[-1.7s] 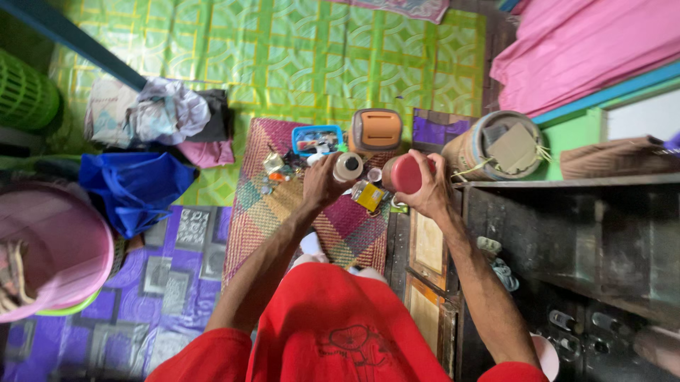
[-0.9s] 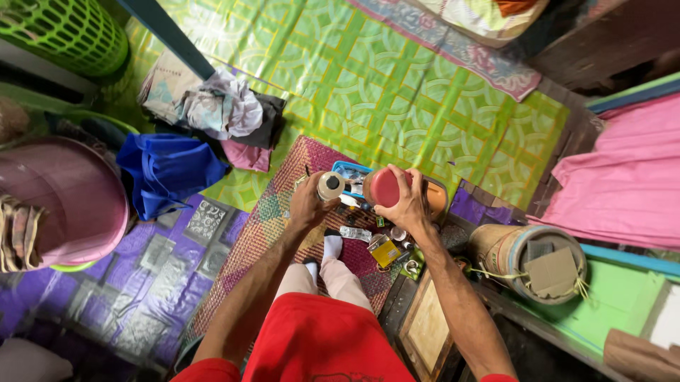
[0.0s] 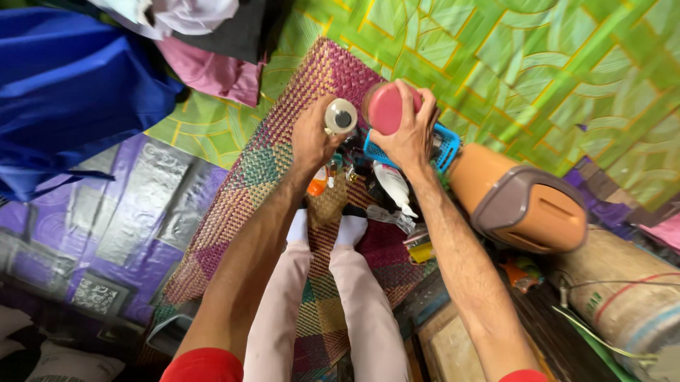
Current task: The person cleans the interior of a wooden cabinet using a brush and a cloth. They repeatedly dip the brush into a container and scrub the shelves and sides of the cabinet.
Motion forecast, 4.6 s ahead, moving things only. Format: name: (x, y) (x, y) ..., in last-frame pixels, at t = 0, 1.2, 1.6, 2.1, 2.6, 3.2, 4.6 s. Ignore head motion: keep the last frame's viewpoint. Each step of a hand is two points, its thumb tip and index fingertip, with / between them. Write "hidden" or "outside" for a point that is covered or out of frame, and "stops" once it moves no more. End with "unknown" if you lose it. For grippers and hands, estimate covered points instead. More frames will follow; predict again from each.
white bottle with black cap: (340, 117) (334, 91) (338, 112) hidden hidden hidden hidden
jar with pink lid: (388, 107) (366, 92) outside stops
left hand: (349, 134)/(333, 99) (331, 114)/(323, 79) (346, 134)/(341, 90) (407, 209)/(421, 147) outside unknown
right hand: (374, 133)/(400, 81) (355, 123)/(370, 76) (376, 142)/(401, 90) (461, 220)/(560, 153) unknown

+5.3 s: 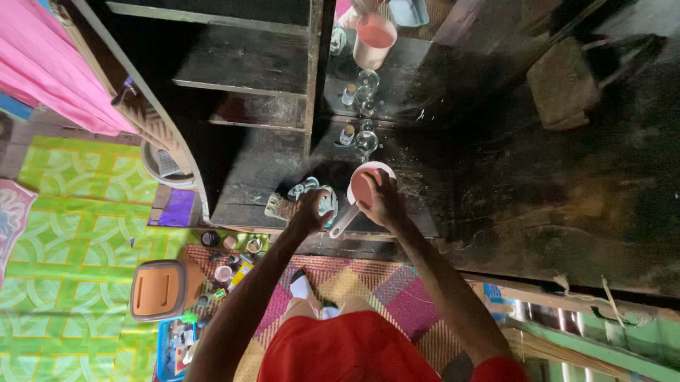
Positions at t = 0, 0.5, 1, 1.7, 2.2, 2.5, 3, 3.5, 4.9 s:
left hand: (333, 214)/(327, 193) (369, 173)/(360, 159) (382, 136)/(370, 133) (378, 125)/(374, 106) (386, 127)/(380, 107) (385, 126)/(379, 106) (384, 127)/(378, 109) (383, 127)/(378, 109) (382, 138)/(373, 128)
right hand: (359, 206)/(365, 174) (387, 161)/(392, 135) (407, 127)/(401, 111) (407, 119)/(394, 108) (405, 118)/(394, 108) (405, 117)/(395, 106) (406, 117)/(397, 106) (406, 122)/(398, 105) (399, 128)/(398, 109)

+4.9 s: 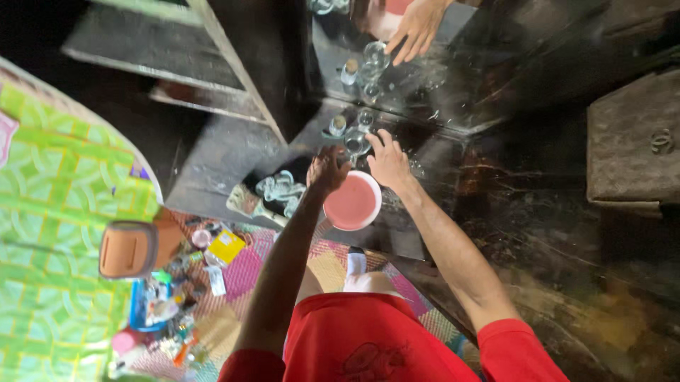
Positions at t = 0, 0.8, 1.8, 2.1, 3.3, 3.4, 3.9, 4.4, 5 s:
clear glass mug: (357, 142) (357, 142) (362, 141) (359, 135) (317, 156) (316, 155) (309, 158) (308, 157) (297, 157)
small bottle with black cap: (365, 118) (365, 118) (365, 118) (365, 118) (358, 133) (355, 136) (340, 142) (341, 145) (348, 144)
left hand: (350, 164)/(341, 149) (357, 167)/(346, 154) (357, 165)/(347, 155) (357, 155)/(338, 145) (321, 167)/(294, 158) (319, 166)/(294, 158) (311, 168)/(286, 161) (310, 168)/(287, 162) (300, 172)/(276, 163)
right hand: (368, 160)/(369, 135) (368, 167)/(365, 145) (376, 156)/(370, 153) (369, 152)/(368, 150) (353, 141)/(355, 128) (350, 140)/(354, 128) (338, 140)/(330, 110) (339, 132)/(332, 120) (344, 134)/(332, 121)

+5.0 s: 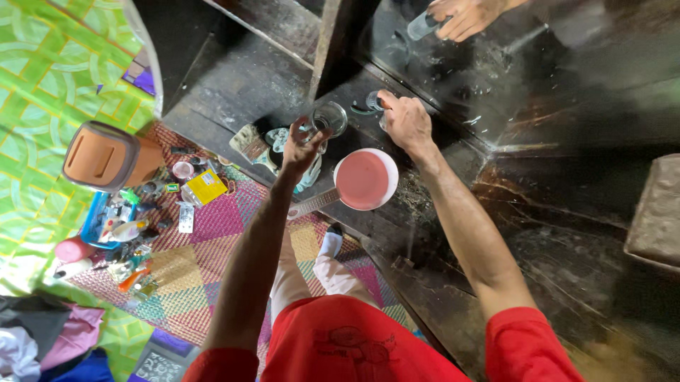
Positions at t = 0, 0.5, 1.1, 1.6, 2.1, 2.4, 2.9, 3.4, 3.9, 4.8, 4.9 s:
clear glass mug: (328, 119) (259, 144) (147, 235) (94, 341) (120, 361) (169, 336) (203, 302) (208, 297) (205, 302) stops
small clear bottle with tan cap: (376, 101) (311, 117) (123, 241) (44, 342) (81, 349) (143, 322) (183, 297) (192, 292) (187, 294) (179, 302) (179, 302)
small bottle with black cap: (385, 123) (331, 136) (152, 247) (75, 336) (108, 339) (164, 314) (201, 290) (210, 284) (207, 285) (202, 286) (204, 290)
left hand: (329, 134)/(303, 118) (260, 161)/(238, 147) (148, 254)/(135, 248) (94, 355)/(89, 349) (123, 370)/(118, 373) (171, 341)/(167, 345) (206, 307)/(200, 311) (211, 302)/(204, 305) (206, 307)/(203, 308) (209, 314)/(213, 315) (208, 315)/(212, 317)
right hand: (389, 110)/(381, 92) (331, 125)/(318, 110) (155, 237)/(127, 233) (76, 330)/(53, 329) (107, 337)/(89, 341) (163, 313)/(151, 315) (200, 290)/(190, 292) (209, 283)/(200, 285) (210, 285)/(193, 287) (207, 286)/(185, 284) (206, 287)/(185, 284)

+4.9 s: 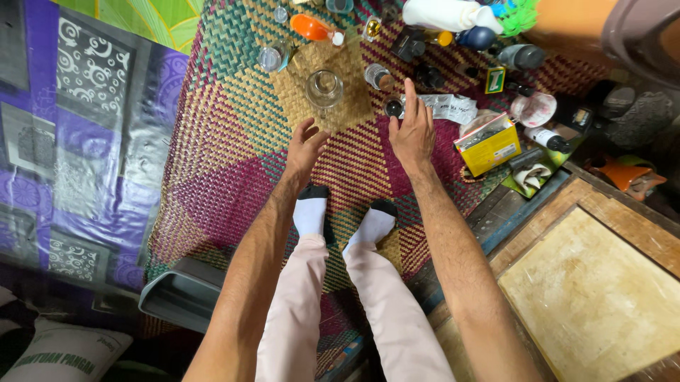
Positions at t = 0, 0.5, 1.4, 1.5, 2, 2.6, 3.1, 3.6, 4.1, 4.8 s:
left hand: (327, 131)/(311, 120) (335, 153)/(319, 132) (501, 322)/(542, 285) (533, 341)/(587, 306) outside outside outside outside outside outside
right hand: (393, 120)/(411, 79) (414, 150)/(441, 109) (640, 362)/outside outside outside outside outside outside outside outside

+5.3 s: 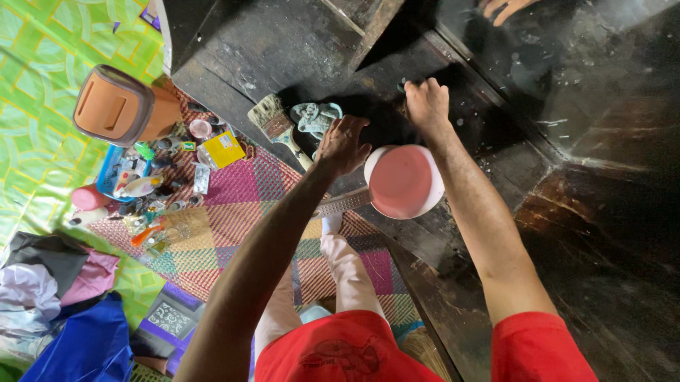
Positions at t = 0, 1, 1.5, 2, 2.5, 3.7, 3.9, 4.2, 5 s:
dark green curved hair clip: (403, 86) (361, 103) (233, 163) (159, 222) (153, 234) (214, 228) (203, 231) (179, 229) (126, 253)
left hand: (369, 148)/(365, 121) (320, 161)/(314, 139) (231, 201)/(225, 181) (152, 255)/(142, 238) (125, 281)/(119, 272) (196, 260)/(193, 257) (193, 261)/(192, 259) (186, 262)/(184, 259) (158, 274)/(156, 272)
right hand: (411, 96)/(410, 91) (362, 114)/(367, 104) (236, 164)/(242, 156) (157, 226)/(161, 217) (152, 238)/(156, 233) (204, 224)/(208, 221) (195, 226)/(198, 224) (168, 225)/(172, 223) (125, 258)/(129, 253)

